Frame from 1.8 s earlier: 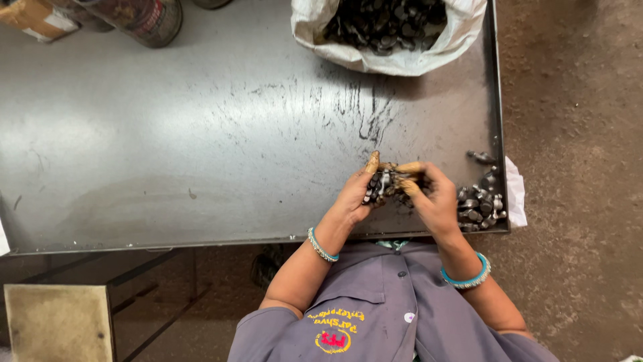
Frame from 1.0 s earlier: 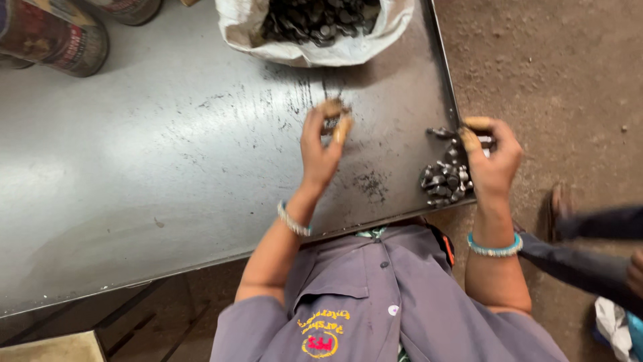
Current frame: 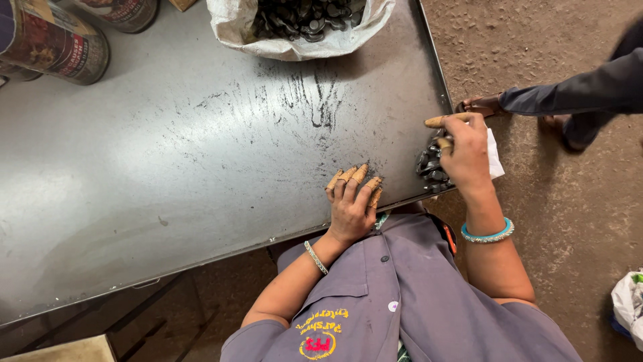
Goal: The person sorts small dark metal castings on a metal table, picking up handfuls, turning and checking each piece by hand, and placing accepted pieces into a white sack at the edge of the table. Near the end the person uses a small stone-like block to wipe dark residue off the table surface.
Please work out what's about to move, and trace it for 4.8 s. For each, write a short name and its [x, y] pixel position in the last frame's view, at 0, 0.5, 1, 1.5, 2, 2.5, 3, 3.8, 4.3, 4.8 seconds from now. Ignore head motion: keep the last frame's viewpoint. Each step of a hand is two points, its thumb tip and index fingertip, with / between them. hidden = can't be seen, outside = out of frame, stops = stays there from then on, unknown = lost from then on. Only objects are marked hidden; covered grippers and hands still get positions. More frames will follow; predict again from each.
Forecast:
left hand: [374, 199]/[374, 183] [373, 194]/[376, 179] [367, 187]/[373, 173] [372, 184]/[373, 174] [380, 190]/[374, 165] [366, 164]/[349, 136] [392, 171]/[380, 136] [393, 186]/[386, 175] [389, 188]/[377, 180] [379, 188]/[370, 182]
right hand: [438, 142]/[429, 124] [403, 171]/[407, 157] [396, 166]/[400, 150] [391, 163]/[393, 149] [350, 182]/[343, 168] [504, 136]/[464, 96] [493, 167]/[471, 132] [306, 188]/[297, 184] [301, 186]/[293, 184] [292, 192]/[284, 192]

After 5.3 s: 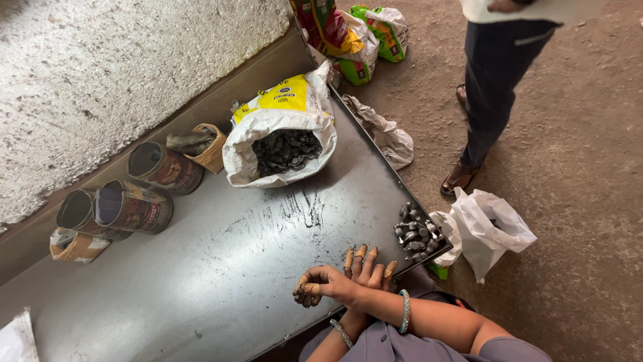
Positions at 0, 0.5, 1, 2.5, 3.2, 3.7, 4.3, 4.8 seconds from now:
left hand: [386, 275]/[379, 267] [384, 272]/[375, 271] [389, 272]/[380, 270] [381, 270]/[373, 260] [379, 274]/[371, 264] [385, 272]/[375, 265] [406, 248]/[393, 239] [405, 261]/[398, 248]
right hand: [301, 288]/[296, 289] [297, 291]/[292, 293] [302, 292]/[298, 294] [295, 308]/[291, 311] [294, 313]/[290, 315] [302, 309]/[297, 311] [334, 280]/[327, 284] [348, 275]/[337, 273]

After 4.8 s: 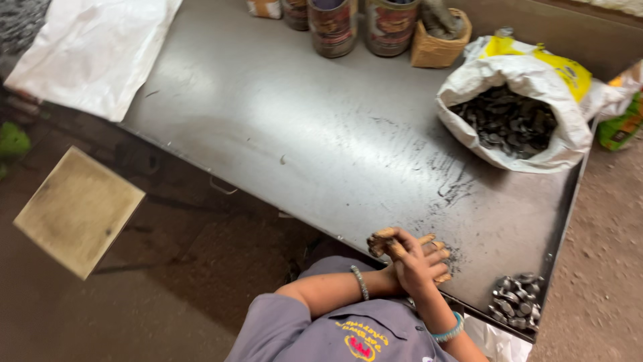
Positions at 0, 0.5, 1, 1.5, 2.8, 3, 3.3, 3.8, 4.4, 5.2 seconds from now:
grey stone-like wiping wad: [438, 18] [438, 18] [444, 22] [250, 90] [319, 79] [428, 158] [317, 75] [421, 91] [451, 175] [230, 138]
white and yellow sack of castings: [515, 109] [515, 109] [515, 109] [515, 109] [515, 109] [515, 109] [515, 109] [515, 109] [512, 112] [501, 124]
left hand: [437, 282]/[445, 270] [416, 106]/[428, 85] [439, 9]/[442, 0] [245, 112]/[231, 103] [319, 86]/[313, 73] [424, 158]/[442, 159] [321, 90]/[311, 67] [405, 105]/[424, 87] [439, 191]/[458, 176] [230, 163]/[227, 136]
right hand: [396, 243]/[386, 230] [495, 280]/[480, 264] [493, 277]/[478, 262] [491, 270]/[475, 259] [437, 269]/[442, 264] [441, 271]/[447, 265] [437, 272]/[442, 268] [432, 273]/[436, 268] [431, 264]/[435, 259] [439, 294]/[414, 256]

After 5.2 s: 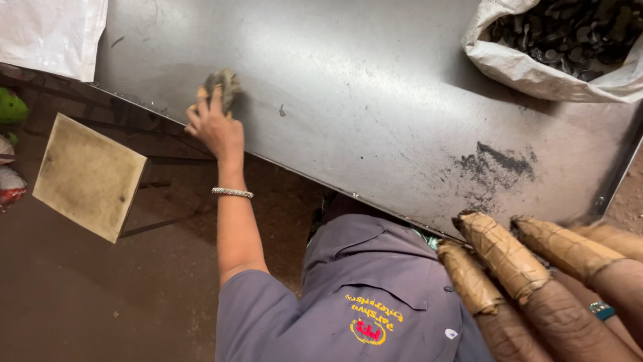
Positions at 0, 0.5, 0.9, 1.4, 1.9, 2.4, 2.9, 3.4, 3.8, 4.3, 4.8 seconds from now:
grey stone-like wiping wad: [222, 92] [215, 96] [291, 85] [424, 145] [238, 114] [367, 108] [268, 144] [437, 162] [467, 162] [384, 110] [574, 128]
white and yellow sack of castings: [563, 35] [563, 35] [563, 35] [563, 35] [563, 35] [563, 35] [563, 35] [563, 35] [563, 35] [563, 35] [583, 16]
left hand: [230, 117]/[220, 86] [224, 121]/[213, 93] [285, 115]/[289, 84] [395, 159]/[426, 143] [249, 133]/[231, 107] [354, 141]/[367, 112] [286, 157]/[268, 137] [451, 197]/[453, 159] [426, 173]/[436, 149] [372, 181]/[362, 149] [494, 91]/[527, 41]
right hand: [468, 287]/[439, 250] [473, 288]/[448, 256] [473, 282]/[452, 250] [484, 273]/[468, 242] [493, 229]/[500, 205] [492, 205]/[500, 189] [464, 205]/[470, 192] [482, 205]/[489, 194] [441, 191]/[469, 150] [387, 125]/[371, 100] [550, 141]/[568, 109]

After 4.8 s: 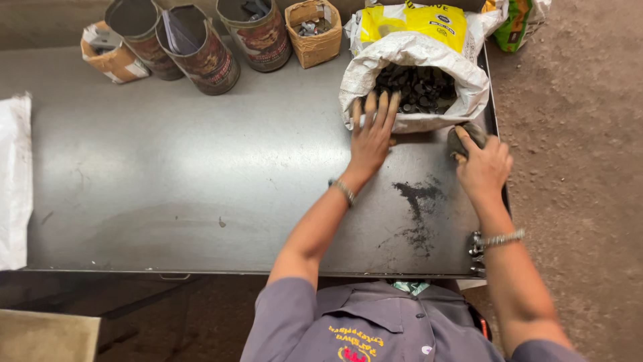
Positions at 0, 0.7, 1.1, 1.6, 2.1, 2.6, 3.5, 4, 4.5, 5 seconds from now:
grey stone-like wiping wad: [466, 141] [329, 129] [406, 120] [458, 143] [352, 219] [472, 153] [326, 235] [434, 210] [449, 201] [496, 68]
white and yellow sack of castings: [416, 75] [416, 59] [413, 61] [410, 77] [412, 82] stops
small dark metal casting: hidden [394, 125] [394, 125] [394, 125] [430, 124] [473, 124] [260, 182] [284, 185] [368, 240] [366, 246]
left hand: [394, 137]/[396, 97] [397, 72]/[395, 77] [395, 75]/[395, 78] [389, 111]/[390, 103] [494, 152]/[491, 132] [475, 134]/[486, 119] [258, 188]/[251, 179] [283, 187]/[277, 178] [372, 247]/[371, 240] [369, 255]/[372, 246]
right hand: [456, 156]/[454, 130] [321, 144]/[315, 123] [391, 134]/[396, 109] [445, 155]/[455, 129] [361, 244]/[354, 226] [465, 169]/[457, 147] [335, 258]/[328, 223] [453, 226]/[437, 203] [466, 215]/[456, 188] [480, 82]/[501, 50]

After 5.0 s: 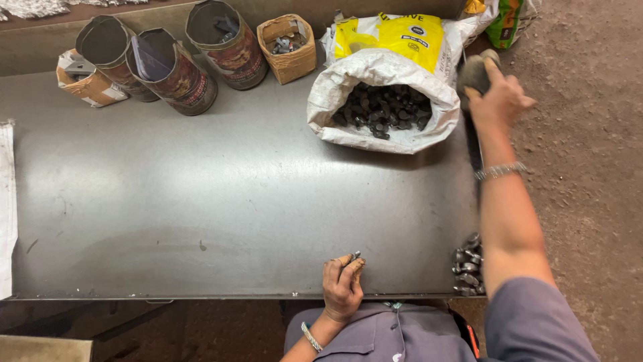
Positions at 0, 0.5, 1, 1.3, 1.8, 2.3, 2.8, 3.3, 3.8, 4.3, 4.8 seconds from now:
grey stone-like wiping wad: [477, 76] [474, 210] [503, 75] [511, 129] [312, 32] [284, 40] hidden hidden hidden hidden hidden
small dark metal casting: [355, 259] [363, 263] [369, 259] [377, 259] [381, 255] [364, 253] [392, 221] [393, 232] [398, 242] [397, 248] [546, 261]
left hand: [356, 270]/[359, 261] [361, 281]/[363, 269] [369, 274]/[372, 264] [380, 271]/[380, 264] [383, 268]/[384, 262] [374, 254]/[366, 245] [385, 229]/[387, 210] [385, 240]/[388, 222] [382, 250]/[386, 227] [377, 242]/[378, 238] [392, 271]/[392, 258]
right hand: [464, 90]/[483, 57] [477, 205]/[484, 196] [498, 71]/[522, 44] [509, 121]/[521, 107] outside/[311, 2] [379, 137]/[368, 130] [416, 254]/[427, 228] [401, 245]/[407, 227] [412, 247]/[417, 237] [410, 252]/[409, 238] [540, 252]/[551, 250]

